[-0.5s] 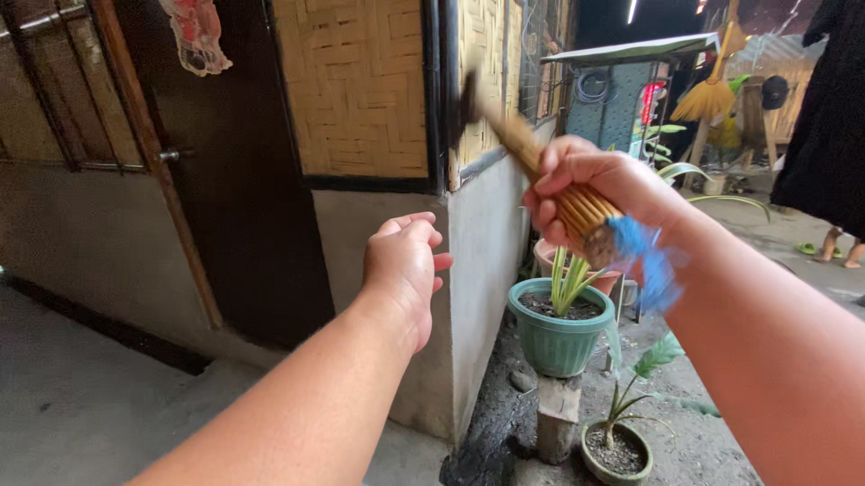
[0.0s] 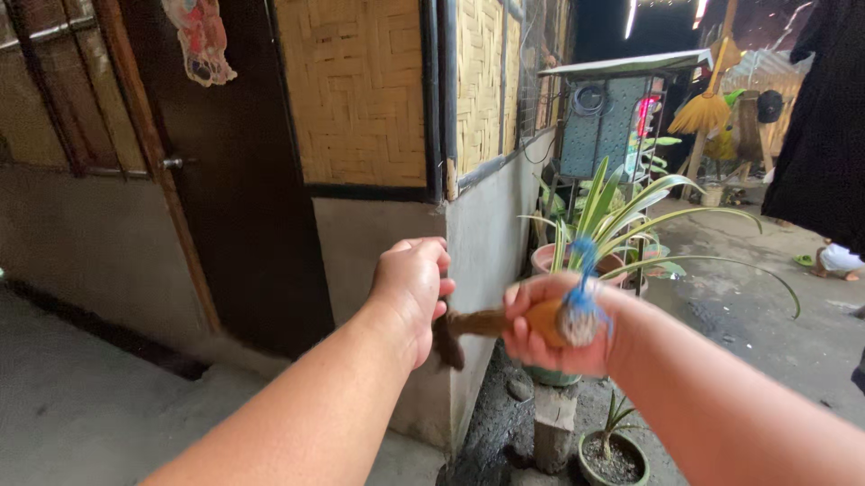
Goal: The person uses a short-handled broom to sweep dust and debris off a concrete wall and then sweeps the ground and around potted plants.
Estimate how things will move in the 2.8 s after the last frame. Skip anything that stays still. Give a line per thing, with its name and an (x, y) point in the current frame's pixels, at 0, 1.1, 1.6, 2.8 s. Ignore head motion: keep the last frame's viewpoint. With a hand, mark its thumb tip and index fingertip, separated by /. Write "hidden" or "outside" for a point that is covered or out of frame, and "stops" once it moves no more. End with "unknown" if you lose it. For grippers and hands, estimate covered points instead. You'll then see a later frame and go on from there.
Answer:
short-handled broom with blue string: (497, 324) (403, 248) (403, 238) (332, 169)
left hand: (441, 254)/(448, 238) (444, 231)/(457, 255) (451, 226)/(474, 248) (331, 232)/(352, 237)
right hand: (515, 303)/(517, 298) (492, 274)/(454, 252) (504, 270)/(455, 252) (367, 228)/(346, 197)

